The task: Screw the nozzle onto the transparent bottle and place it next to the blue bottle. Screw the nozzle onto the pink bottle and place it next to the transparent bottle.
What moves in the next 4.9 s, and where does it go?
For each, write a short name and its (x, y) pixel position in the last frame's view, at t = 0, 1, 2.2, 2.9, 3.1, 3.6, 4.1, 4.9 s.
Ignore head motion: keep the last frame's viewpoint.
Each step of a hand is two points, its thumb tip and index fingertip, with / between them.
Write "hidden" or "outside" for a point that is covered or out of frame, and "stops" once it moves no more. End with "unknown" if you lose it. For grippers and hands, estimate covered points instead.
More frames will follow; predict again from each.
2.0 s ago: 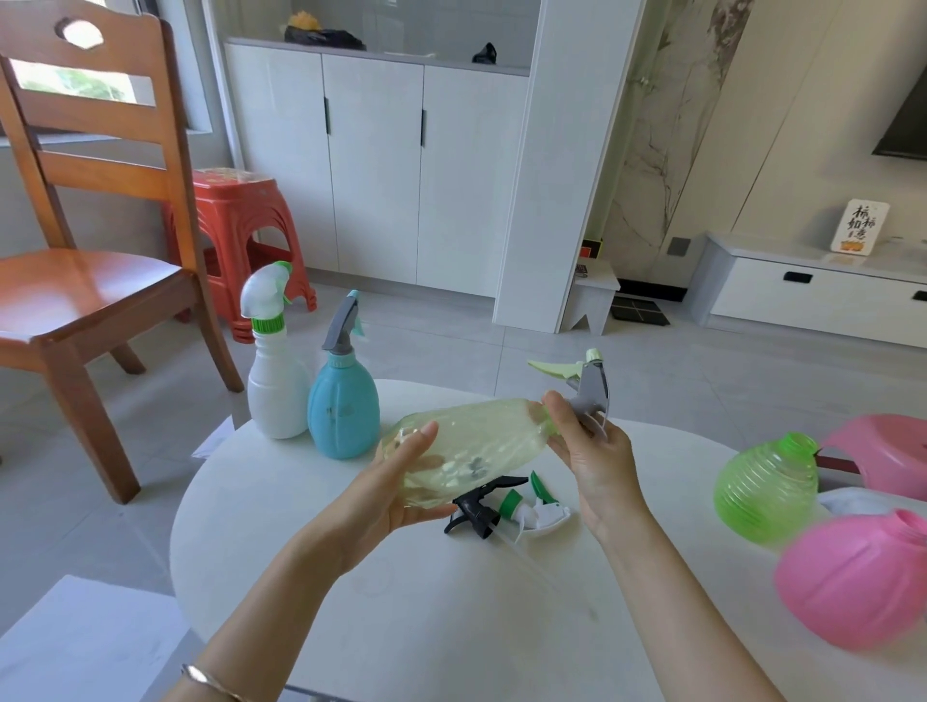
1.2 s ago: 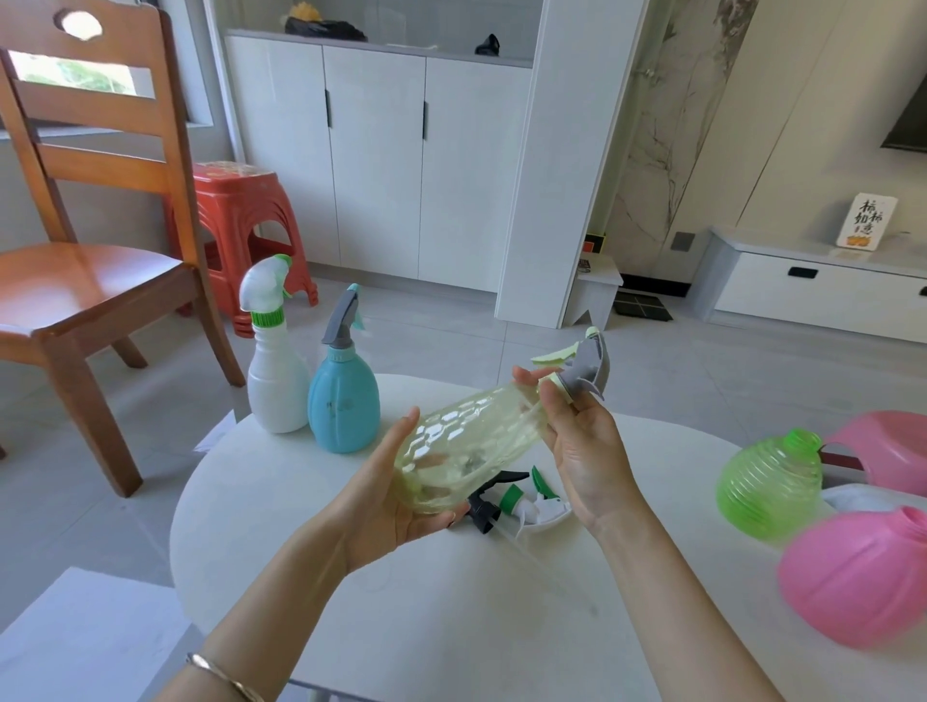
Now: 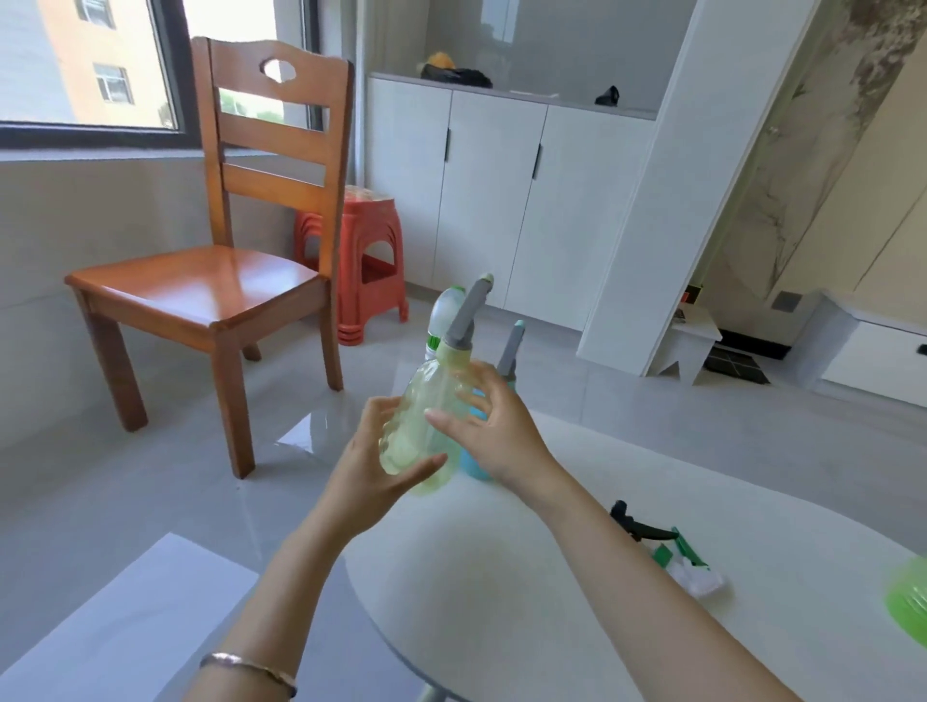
transparent spray bottle with grey nozzle: (432, 417) (404, 441) stops
pink bottle: hidden hidden outside outside (751, 524) (604, 495) (633, 488) (668, 520)
black spray nozzle: (636, 527) (636, 527) (636, 527) (636, 527) (636, 527) (628, 542) (727, 466) (868, 474)
left hand: (448, 459)/(413, 411) (409, 459)/(359, 388) (896, 657)/(839, 562) (856, 671)/(790, 520) (706, 580)/(654, 466) (593, 555)/(545, 452) (622, 548)/(564, 447) (650, 584)/(593, 478)
right hand: (423, 412)/(448, 366) (432, 430)/(458, 387) outside (829, 579)/(843, 529) (757, 538)/(755, 511) (625, 564)/(630, 548) (713, 492)/(711, 475) (830, 475)/(836, 463)

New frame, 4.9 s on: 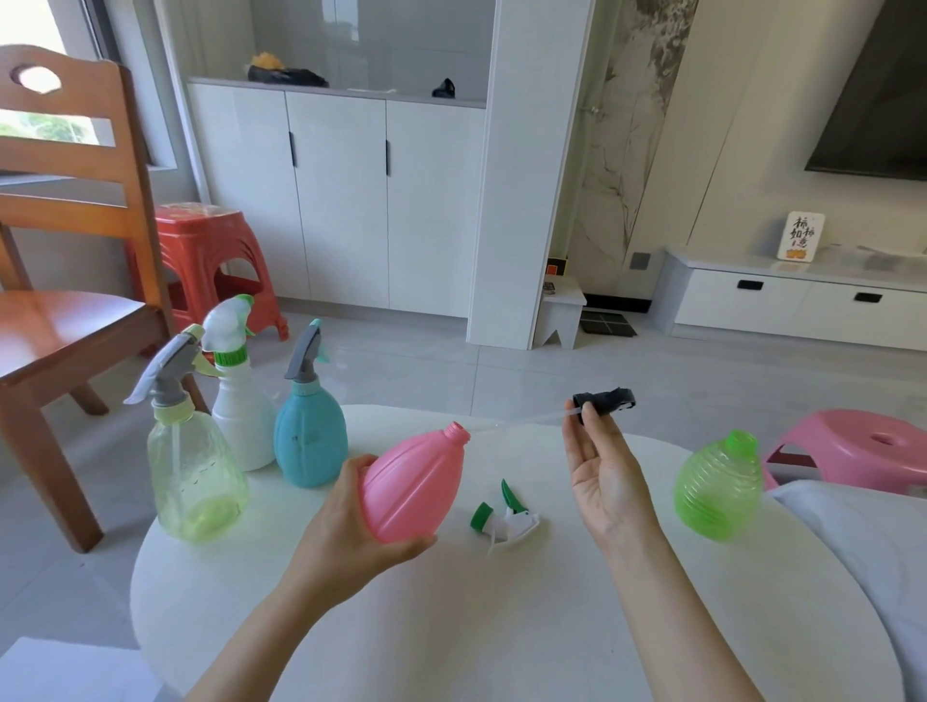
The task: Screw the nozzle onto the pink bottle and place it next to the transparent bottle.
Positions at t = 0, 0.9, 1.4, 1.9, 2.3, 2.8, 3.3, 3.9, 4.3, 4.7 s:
pink bottle: (413, 485) (437, 491) (423, 476) (432, 479) (438, 478) (437, 482) (454, 479) (439, 478) (421, 480) (397, 461)
black spray nozzle: (603, 401) (538, 416) (526, 423) (530, 417) (535, 418) (534, 419) (543, 411) (526, 410) (512, 413) (475, 385)
left hand: (436, 548)/(385, 460) (427, 495)/(421, 452) (401, 467)/(405, 441) (387, 461)/(414, 465) (418, 481)/(411, 446) (394, 447)/(431, 464) (437, 489)/(430, 458) (428, 481)/(420, 456) (429, 516)/(397, 456) (407, 496)/(372, 440)
right hand: (579, 409)/(581, 397) (508, 446)/(538, 392) (494, 444)/(498, 421) (498, 437)/(503, 415) (505, 432)/(504, 418) (507, 431)/(500, 421) (517, 426)/(513, 412) (504, 420)/(498, 406) (491, 425)/(485, 412) (425, 444)/(438, 423)

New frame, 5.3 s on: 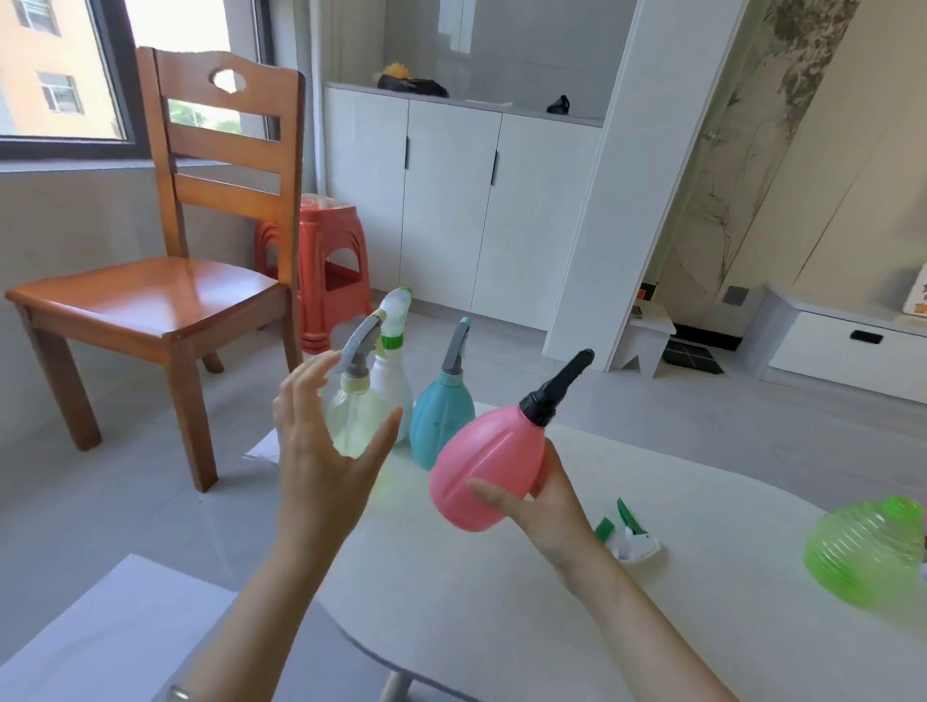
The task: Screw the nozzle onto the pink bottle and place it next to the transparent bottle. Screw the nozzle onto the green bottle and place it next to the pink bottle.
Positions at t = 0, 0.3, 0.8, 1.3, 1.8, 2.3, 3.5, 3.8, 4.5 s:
pink bottle: (487, 466) (429, 476) (418, 480) (432, 477) stops
black spray nozzle: (555, 388) (460, 390) (430, 394) (439, 392) stops
green ribbed bottle: (863, 551) (863, 551) (863, 551) (863, 551) (863, 551) (863, 551) (609, 490) (526, 470) (512, 465)
white and green spray nozzle: (629, 540) (629, 540) (629, 540) (629, 540) (629, 540) (629, 540) (629, 540) (629, 540) (665, 508)
left hand: (400, 407)/(341, 354) (364, 440)/(304, 395) (370, 456)/(337, 423) (373, 453)/(323, 405) (505, 461)/(472, 406) (660, 539)/(624, 457) (711, 572)/(649, 455) (604, 533)/(571, 453) (585, 523)/(546, 451)
right hand: (467, 487)/(502, 430) (406, 499)/(446, 431) (396, 505)/(441, 440) (405, 504)/(444, 436) (505, 502)/(529, 439) (753, 505)/(835, 461) (671, 502)/(679, 467) (641, 533)/(637, 494) (653, 505)/(654, 494)

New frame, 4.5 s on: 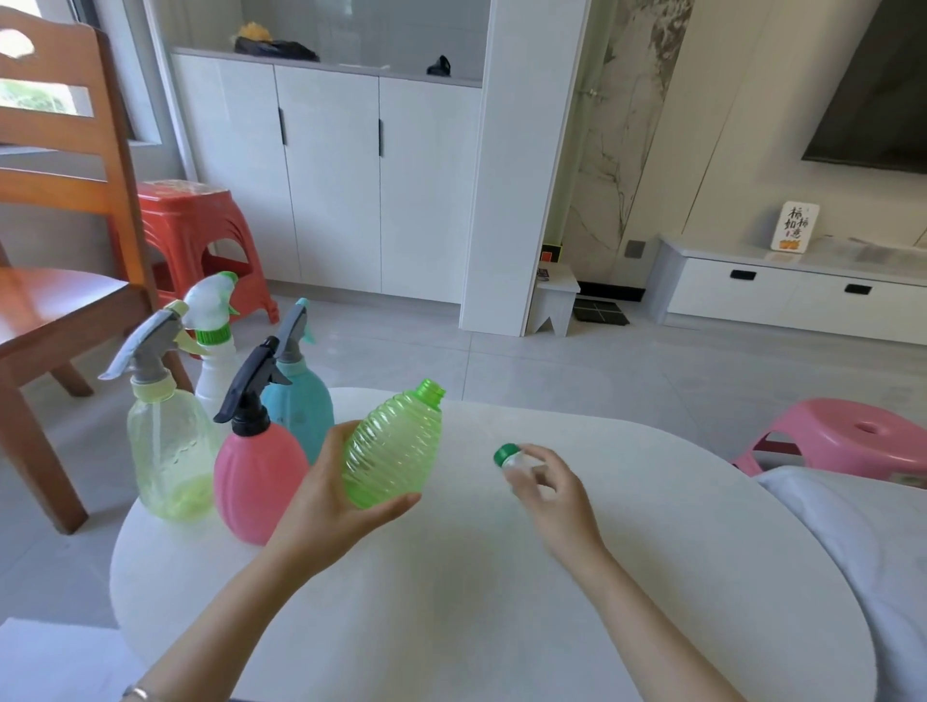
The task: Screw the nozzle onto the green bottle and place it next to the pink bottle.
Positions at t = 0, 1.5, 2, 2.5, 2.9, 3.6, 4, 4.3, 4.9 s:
green ribbed bottle: (391, 447) (446, 476) (443, 477) (441, 481) (451, 473) (443, 465) (443, 473) (444, 473) (456, 472)
white and green spray nozzle: (521, 466) (572, 467) (559, 468) (550, 482) (562, 473) (552, 484) (551, 489) (554, 486) (569, 478)
left hand: (419, 500)/(380, 431) (434, 480)/(430, 448) (420, 440)/(428, 456) (413, 449)/(422, 427) (442, 475)/(417, 412) (403, 427)/(411, 405) (420, 445)/(425, 419) (422, 446)/(410, 423) (437, 465)/(425, 416)
right hand: (506, 466)/(511, 454) (540, 466)/(549, 456) (530, 468)/(530, 448) (523, 477)/(522, 465) (542, 459)/(529, 458) (524, 464)/(526, 484) (510, 468)/(506, 475) (515, 460)/(511, 472) (533, 457)/(524, 467)

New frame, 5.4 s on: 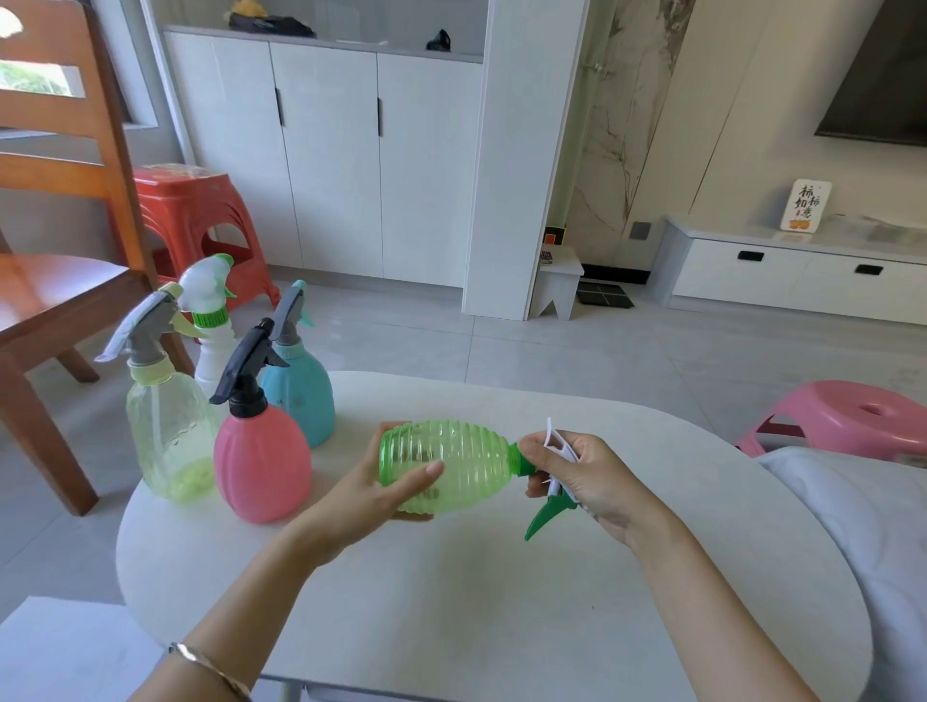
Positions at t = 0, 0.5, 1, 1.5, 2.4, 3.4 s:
green ribbed bottle: (446, 465) (440, 452) (386, 488) (85, 491) (148, 533) (128, 546)
white and green spray nozzle: (558, 463) (549, 451) (515, 448) (61, 293) (125, 433) (34, 453)
left hand: (441, 467)/(429, 423) (438, 474)/(419, 408) (350, 464)/(394, 448) (80, 569)/(124, 413) (180, 570)/(140, 488) (118, 554)/(73, 449)
right hand: (520, 444)/(513, 452) (520, 444)/(511, 438) (477, 449)/(484, 428) (131, 464)/(207, 378) (127, 560)/(170, 489) (112, 454)/(149, 409)

